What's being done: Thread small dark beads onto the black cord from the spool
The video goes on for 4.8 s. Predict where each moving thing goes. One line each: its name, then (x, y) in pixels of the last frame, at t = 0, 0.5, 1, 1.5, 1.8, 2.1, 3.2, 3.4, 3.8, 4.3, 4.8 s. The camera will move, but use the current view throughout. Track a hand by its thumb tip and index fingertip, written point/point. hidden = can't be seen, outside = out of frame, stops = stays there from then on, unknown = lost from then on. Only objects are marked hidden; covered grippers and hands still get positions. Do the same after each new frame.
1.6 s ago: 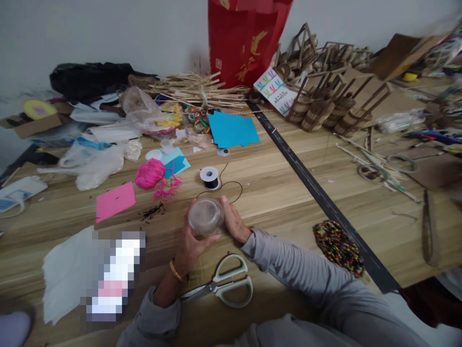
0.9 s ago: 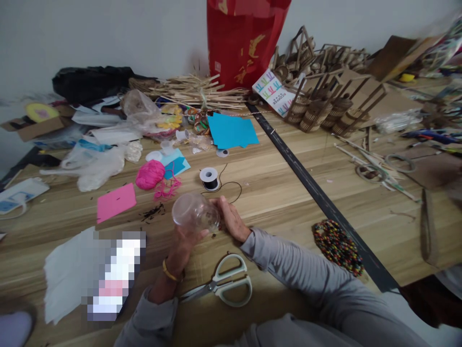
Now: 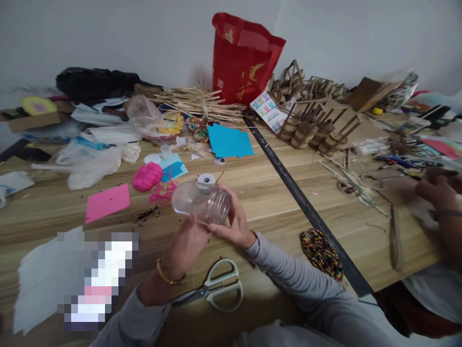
clear plastic jar: (201, 202) (257, 188) (276, 194) (271, 196) stops
pile of small dark beads: (211, 230) (210, 232) (210, 229) (210, 232) (207, 241) (206, 242) (207, 241) (206, 241) (209, 237) (209, 234) (208, 233)
left hand: (196, 207)/(218, 199) (212, 233)/(216, 226) (210, 234)/(215, 219) (212, 237)/(219, 221) (211, 241)/(222, 225) (209, 242)/(222, 226) (211, 250)/(218, 224) (214, 250)/(217, 224) (214, 242)/(219, 221) (211, 241)/(217, 223) (210, 241)/(217, 225)
right hand: (210, 230)/(219, 186) (264, 186)/(274, 170) (279, 192)/(293, 179) unknown

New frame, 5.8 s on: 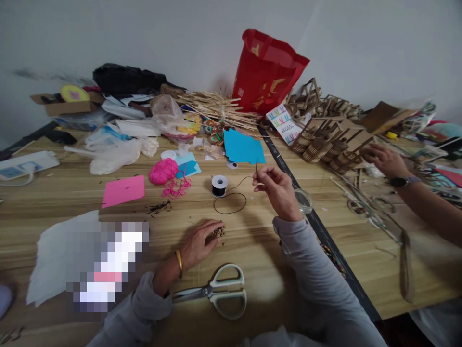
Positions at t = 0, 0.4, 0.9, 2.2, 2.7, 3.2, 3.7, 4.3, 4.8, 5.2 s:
thin black cord: (232, 200) (257, 196) (260, 218) (242, 207) (249, 207) (246, 198) (250, 204) stops
left hand: (219, 237)/(227, 226) (219, 234)/(227, 226) (216, 228)/(224, 223) (212, 222)/(211, 225) (217, 222)/(217, 226) (220, 226)/(228, 221) (220, 230)/(227, 228) (219, 236)/(226, 234) (214, 230)/(222, 229) (214, 228)/(219, 227)
right hand: (263, 174)/(260, 174) (303, 187)/(301, 176) (348, 181)/(348, 169) (245, 201)/(242, 192) (220, 223)/(219, 225) (236, 203)/(236, 205) (226, 216)/(223, 218) (223, 227)/(222, 230) (225, 220)/(223, 222) (231, 211)/(230, 212)

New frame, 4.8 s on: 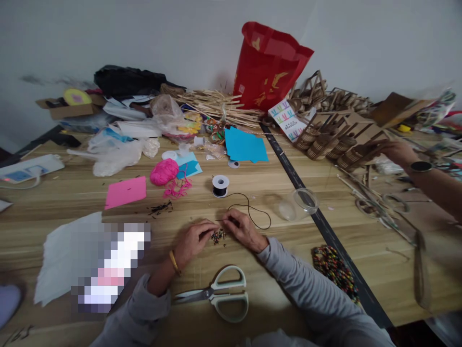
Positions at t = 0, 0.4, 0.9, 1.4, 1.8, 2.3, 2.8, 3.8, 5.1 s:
left hand: (215, 231)/(222, 230) (214, 229)/(220, 228) (205, 234)/(208, 235) (205, 238)/(209, 240) (210, 229)/(212, 230) (216, 232)/(218, 235) (217, 232)/(218, 234) (215, 229)/(216, 230) (217, 229)/(214, 226)
right hand: (226, 221)/(224, 223) (231, 212)/(231, 213) (229, 217)/(227, 218) (226, 220)/(225, 221) (224, 222)/(223, 224) (220, 230)/(220, 231) (234, 221)/(234, 225) (224, 219)/(224, 221) (222, 225)/(221, 228)

